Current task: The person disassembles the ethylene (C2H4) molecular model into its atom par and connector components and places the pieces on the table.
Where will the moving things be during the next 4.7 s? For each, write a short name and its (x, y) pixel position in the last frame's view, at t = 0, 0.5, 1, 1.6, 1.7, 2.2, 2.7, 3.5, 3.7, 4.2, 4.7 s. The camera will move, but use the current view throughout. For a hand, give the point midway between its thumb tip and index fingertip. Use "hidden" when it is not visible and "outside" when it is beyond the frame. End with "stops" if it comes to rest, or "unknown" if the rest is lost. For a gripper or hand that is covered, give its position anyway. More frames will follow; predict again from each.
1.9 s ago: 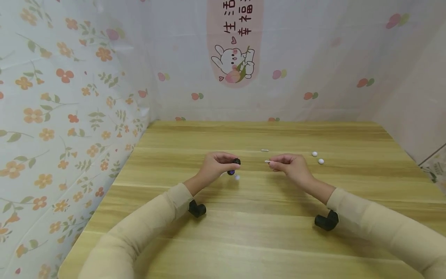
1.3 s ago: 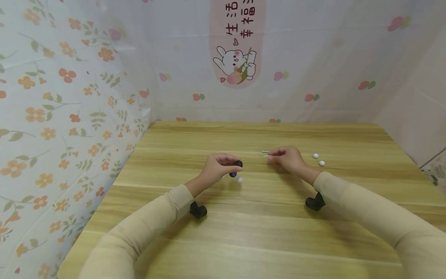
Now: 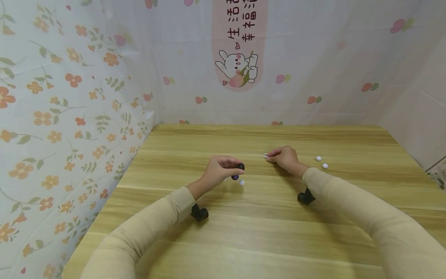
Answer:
white atom ball: (242, 182) (243, 183) (246, 182) (253, 180) (254, 180) (258, 179) (260, 177) (259, 176) stops
white atom ball: hidden hidden (228, 179) (234, 181) (235, 181) (240, 183) (245, 184) stops
left hand: (245, 168) (245, 168) (247, 168) (248, 168) (248, 168) (249, 168) (250, 169) (256, 175) stops
right hand: (270, 158) (271, 158) (273, 158) (265, 172) (265, 174) (260, 179) (261, 178) stops

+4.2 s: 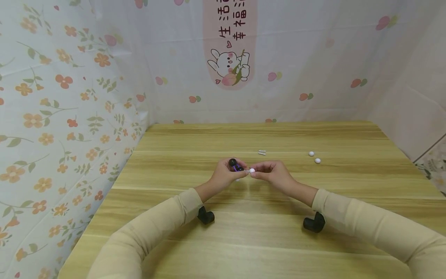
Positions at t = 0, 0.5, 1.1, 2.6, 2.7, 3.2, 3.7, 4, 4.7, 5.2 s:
black ball pair with purple connectors: (236, 166) (235, 167) (235, 166) (228, 164) (229, 164) (230, 165) stops
white atom ball: (252, 170) (252, 170) (253, 168) (292, 161) (296, 160) (314, 155) (325, 157) stops
right hand: (253, 172) (253, 173) (253, 171) (294, 161) (299, 160) (317, 154) (326, 156) stops

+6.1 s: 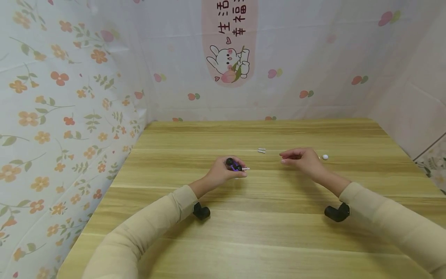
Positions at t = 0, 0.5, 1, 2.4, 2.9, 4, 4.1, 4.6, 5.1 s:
white connector rod: (246, 169) (247, 170) (249, 170) (250, 169) (266, 162) (262, 155) stops
white atom ball: hidden hidden hidden (243, 180) (231, 177) (233, 178) stops
left hand: (248, 171) (249, 172) (251, 172) (249, 172) (236, 169) stops
right hand: (285, 158) (264, 166) (254, 171) (254, 170) (269, 162) (265, 155) stops

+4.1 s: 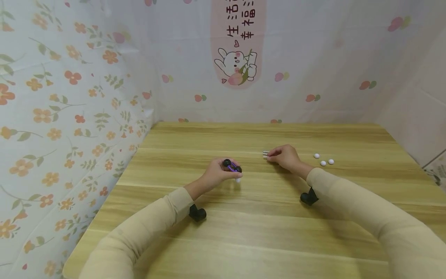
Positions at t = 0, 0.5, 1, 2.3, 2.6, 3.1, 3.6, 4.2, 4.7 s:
black ball pair with purple connectors: (232, 166) (233, 166) (233, 166) (237, 166) (238, 167) (239, 169) stops
white atom ball: (238, 180) (239, 180) (240, 180) (248, 178) (251, 178) (254, 175) (255, 175) (255, 173) (255, 171)
left hand: (243, 172) (244, 172) (244, 173) (248, 172) (248, 172) (249, 172) stops
right hand: (270, 158) (270, 157) (270, 156) (266, 165) (261, 170) (256, 176) (256, 176) (256, 174) (256, 172)

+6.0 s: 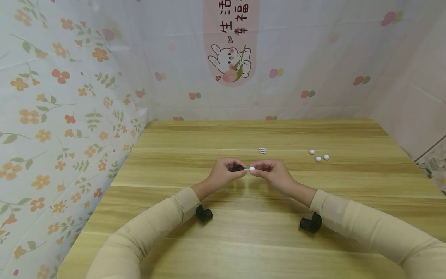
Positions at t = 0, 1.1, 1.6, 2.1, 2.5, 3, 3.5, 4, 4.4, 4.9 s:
black ball pair with purple connectors: (236, 168) (239, 169) (227, 164) (229, 166) (231, 166) (233, 167) stops
white atom ball: (252, 169) (256, 171) (276, 167) (289, 158) (297, 154) stops
white connector rod: (247, 169) (251, 171) (237, 164) (239, 165) (241, 166) (243, 167) stops
left hand: (249, 171) (253, 174) (239, 166) (241, 167) (242, 168) (245, 169) stops
right hand: (253, 170) (257, 173) (278, 168) (292, 158) (298, 154) (299, 154) (298, 153) (297, 154) (297, 153) (288, 154)

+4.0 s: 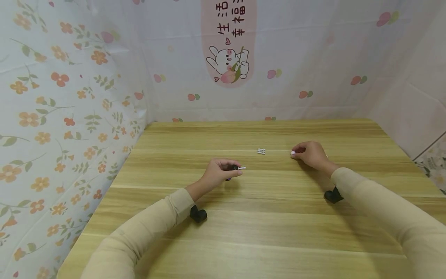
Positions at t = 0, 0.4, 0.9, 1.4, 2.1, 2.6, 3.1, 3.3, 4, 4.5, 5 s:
white connector rod: (242, 168) (242, 168) (243, 169) (245, 170) (248, 171) (249, 171) (250, 171) (251, 171) (267, 160) (261, 156) (262, 155)
left hand: (244, 170) (244, 171) (245, 171) (246, 172) (247, 174) (247, 173) (249, 172) (249, 172) (234, 165) (235, 167) (238, 169)
right hand: (295, 154) (296, 153) (286, 154) (264, 166) (252, 173) (252, 173) (254, 173) (255, 173) (271, 161) (265, 156) (265, 156)

